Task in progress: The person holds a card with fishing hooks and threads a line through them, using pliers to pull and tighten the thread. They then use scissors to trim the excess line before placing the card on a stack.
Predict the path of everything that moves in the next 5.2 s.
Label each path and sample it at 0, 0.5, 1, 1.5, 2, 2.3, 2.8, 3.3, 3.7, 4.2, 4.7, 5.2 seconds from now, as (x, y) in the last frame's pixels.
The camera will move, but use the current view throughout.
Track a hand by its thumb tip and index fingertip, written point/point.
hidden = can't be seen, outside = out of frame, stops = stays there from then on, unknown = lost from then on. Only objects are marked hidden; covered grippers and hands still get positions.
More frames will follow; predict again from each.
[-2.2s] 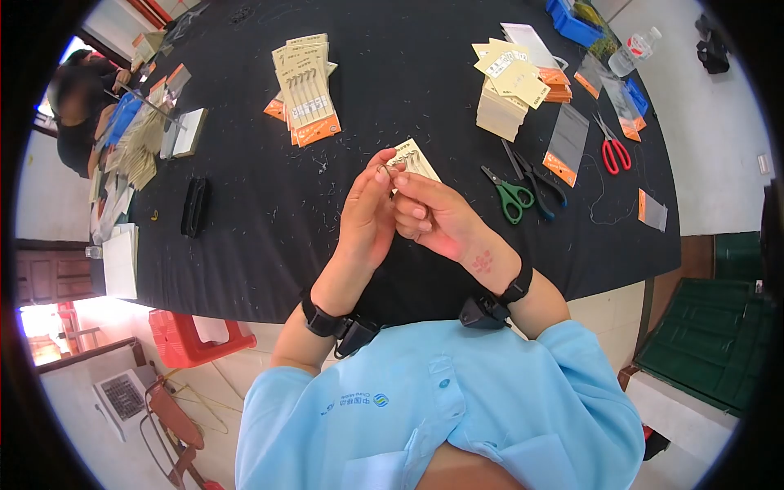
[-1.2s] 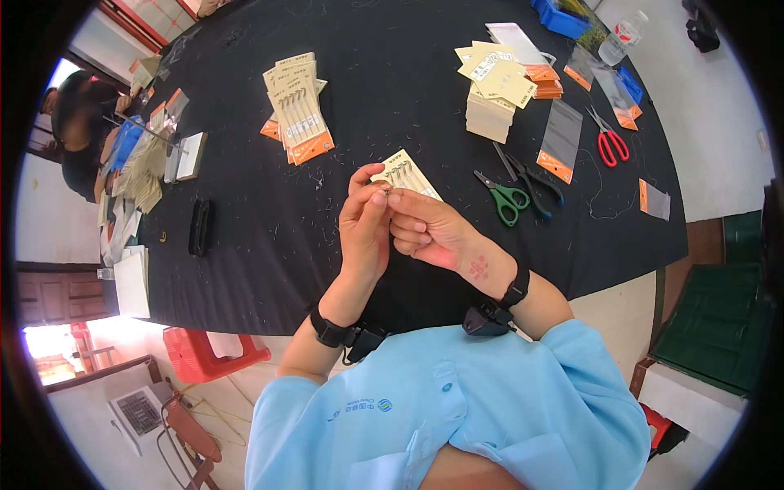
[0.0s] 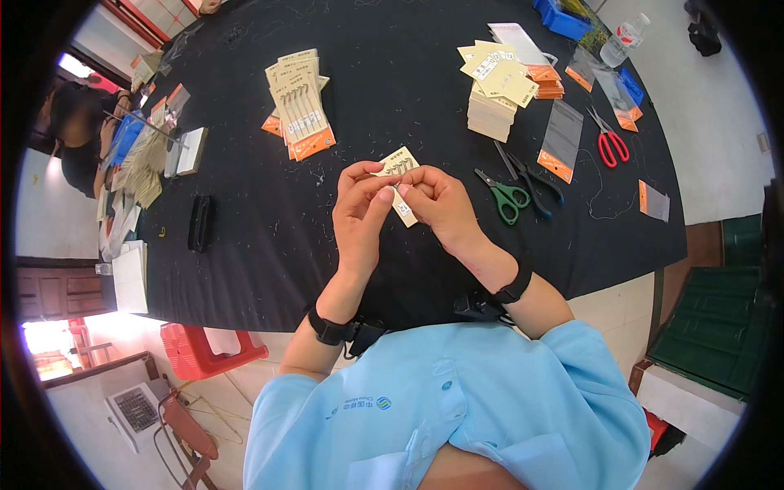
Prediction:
fishing hook with thin line: (394, 186) (390, 180) (390, 187) (413, 171) (459, 191) (448, 192) (396, 176) (412, 171) (413, 170) (415, 168) (412, 170) (406, 177)
left hand: (389, 193)/(397, 180) (380, 185)/(386, 179) (381, 184)/(391, 178) (356, 170)/(359, 159) (380, 189)/(365, 167) (374, 185)/(363, 170) (367, 177)/(365, 169) (380, 182)/(379, 174) stops
right hand: (402, 190)/(400, 189) (400, 187)/(397, 189) (401, 188)/(397, 195) (424, 173)/(414, 177) (467, 197)/(458, 204) (457, 194)/(449, 200) (405, 183)/(395, 186) (421, 175)/(412, 180) (421, 175)/(412, 180) (423, 173)/(413, 179) (419, 176)/(410, 182) (413, 185)/(406, 187)

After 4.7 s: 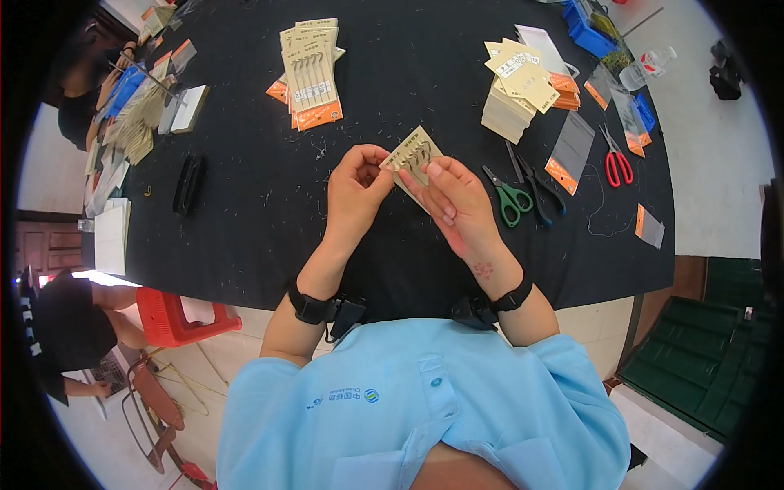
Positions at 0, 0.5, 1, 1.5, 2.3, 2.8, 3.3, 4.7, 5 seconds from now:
cream card with fishing hooks: (418, 165) (418, 163) (419, 165) (420, 162) (426, 166) (425, 165) (422, 170) (403, 156) (401, 153)
fishing hook with thin line: (426, 157) (418, 163) (412, 165) (422, 162) (407, 165) (407, 165) (402, 172) (372, 147) (367, 145)
left hand: (391, 165)/(389, 156) (392, 167)/(390, 158) (390, 167)/(389, 158) (391, 167)/(392, 152) (398, 174)/(400, 153) (396, 175)/(399, 151) (392, 174)/(406, 155) (376, 160)/(368, 133) (375, 159)/(364, 131)
right hand: (434, 163)/(422, 169) (425, 173)/(416, 173) (422, 175)/(413, 177) (428, 169)/(418, 169) (416, 173)/(407, 176) (416, 172)/(407, 179) (412, 178)/(406, 187) (426, 195)/(434, 190) (430, 201)/(436, 194)

